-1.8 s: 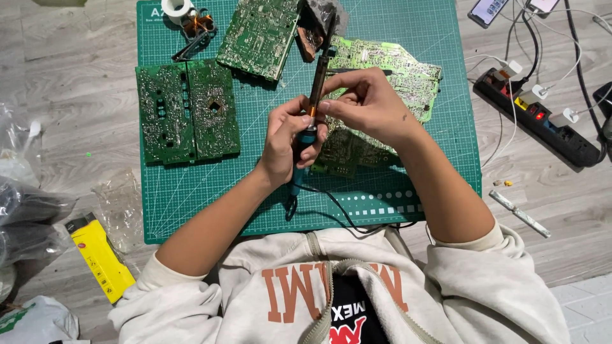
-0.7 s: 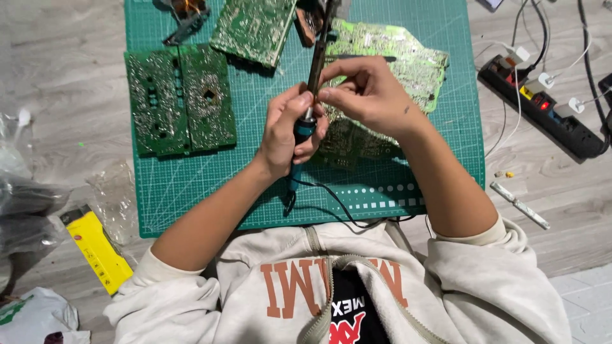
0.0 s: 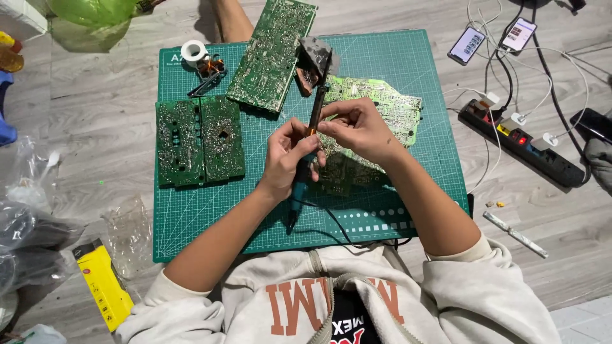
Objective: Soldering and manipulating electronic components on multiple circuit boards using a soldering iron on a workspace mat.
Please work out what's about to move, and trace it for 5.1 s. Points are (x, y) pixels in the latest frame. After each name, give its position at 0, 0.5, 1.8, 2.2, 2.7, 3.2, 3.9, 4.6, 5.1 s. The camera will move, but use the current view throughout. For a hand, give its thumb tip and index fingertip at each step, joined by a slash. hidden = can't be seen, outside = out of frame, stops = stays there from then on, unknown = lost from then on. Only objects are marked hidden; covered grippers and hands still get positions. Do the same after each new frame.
left hand: (315, 135)/(311, 139) (308, 129)/(314, 135) (320, 147)/(317, 148) (324, 137)/(312, 136) (306, 126)/(320, 134) (308, 128)/(315, 146) (313, 146)/(318, 141) (313, 140)/(312, 128) (310, 130)/(315, 125)

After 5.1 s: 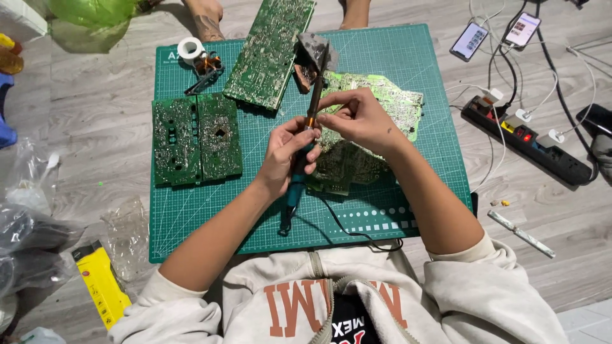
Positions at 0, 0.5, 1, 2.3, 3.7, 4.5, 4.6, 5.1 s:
left hand: (311, 130)/(316, 125) (303, 123)/(319, 122) (301, 121)/(311, 140) (321, 143)/(317, 132) (301, 123)/(302, 121) (304, 126)/(306, 121) (305, 129)/(307, 121) (305, 134)/(305, 126)
right hand: (321, 117)/(309, 108) (324, 120)/(315, 109) (320, 128)/(307, 117) (322, 124)/(310, 114) (317, 120)/(311, 115) (317, 124)/(309, 116) (317, 123)/(309, 118) (315, 125)/(310, 121)

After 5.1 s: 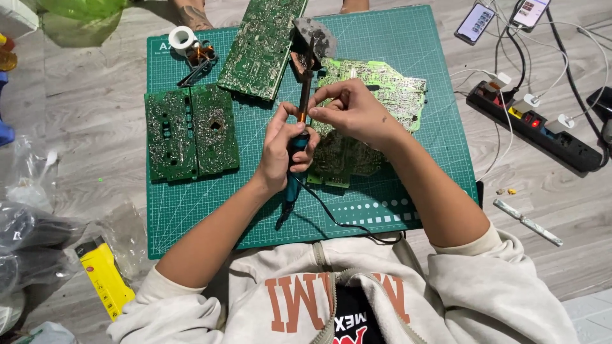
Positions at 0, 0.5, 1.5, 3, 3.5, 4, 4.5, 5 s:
left hand: (301, 123)/(301, 115) (298, 119)/(299, 118) (307, 122)/(304, 121) (301, 109)/(302, 118) (295, 116)/(310, 112) (299, 121)/(310, 122) (296, 107)/(314, 139) (303, 113)/(312, 140)

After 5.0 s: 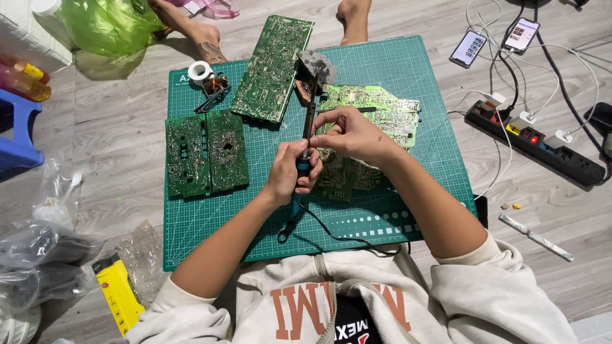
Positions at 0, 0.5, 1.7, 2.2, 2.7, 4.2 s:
teal-handled soldering iron: (304, 153) (305, 153) (312, 147) (281, 139) (259, 133) (259, 74)
left hand: (303, 136)/(312, 160) (300, 136)/(317, 150) (305, 132)/(319, 133) (265, 116)/(280, 127) (238, 109)/(254, 119) (235, 53)/(256, 63)
right hand: (315, 142)/(306, 134) (313, 139)/(304, 132) (319, 129)/(313, 124) (329, 148)/(335, 136) (346, 219)/(338, 217) (324, 293)/(305, 274)

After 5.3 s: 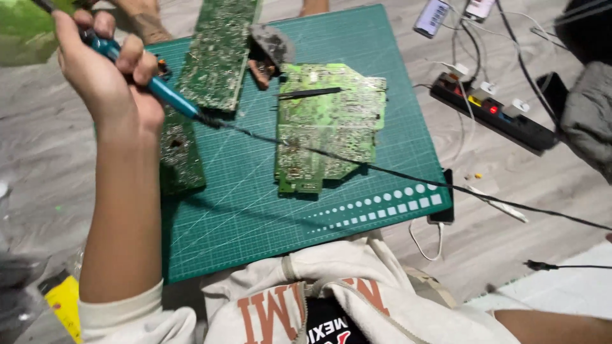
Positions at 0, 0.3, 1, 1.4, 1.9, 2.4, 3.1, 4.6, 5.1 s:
teal-handled soldering iron: (103, 46) (186, 72) (262, 97) (253, 92) (189, 79) (261, 144) (262, 152) (275, 135) (268, 142)
left hand: (52, 18)/(79, 24) (142, 38)/(166, 48) (238, 60)/(259, 79) (228, 57)/(251, 73) (173, 40)/(179, 56) (255, 117)/(266, 141) (245, 127)/(269, 152) (270, 128)/(278, 120) (259, 125)/(280, 144)
right hand: (589, 213)/(584, 213) (572, 238)/(552, 229) (493, 180)/(495, 167) (328, 205)/(325, 216) (389, 239)/(371, 229) (284, 126)/(281, 116) (273, 131)/(259, 123) (289, 115)/(273, 104) (279, 120)/(262, 113)

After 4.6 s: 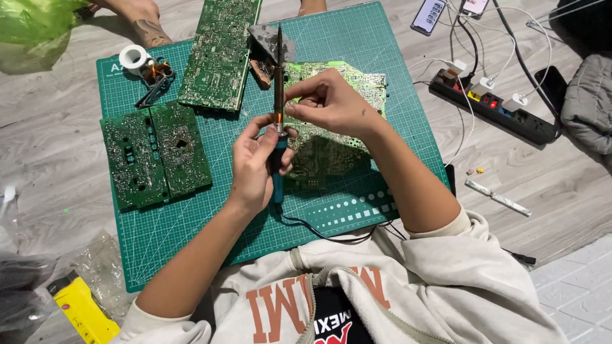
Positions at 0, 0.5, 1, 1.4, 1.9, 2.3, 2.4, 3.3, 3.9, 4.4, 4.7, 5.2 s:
teal-handled soldering iron: (278, 132) (272, 138) (272, 143) (272, 146) (270, 143) (273, 135) (273, 134) (269, 139) (266, 145) (268, 146) (273, 137) (278, 130)
left hand: (273, 124)/(281, 116) (263, 122)/(284, 141) (264, 123)/(284, 148) (268, 126)/(281, 150) (286, 142)/(279, 135) (283, 133)/(282, 125) (281, 131)/(281, 122) (261, 120)/(277, 134) (260, 126)/(275, 144) (286, 146)/(280, 141) (283, 133)/(283, 128) (273, 130)/(288, 127)
right hand: (292, 110)/(276, 100) (282, 117)/(265, 110) (281, 120)/(266, 117) (279, 122)/(265, 119) (278, 120)/(267, 119) (282, 111)/(265, 106) (283, 109)/(266, 104) (280, 116)/(269, 114) (275, 122)/(268, 120) (280, 119)/(263, 114) (284, 113)/(268, 107) (287, 115)/(280, 106)

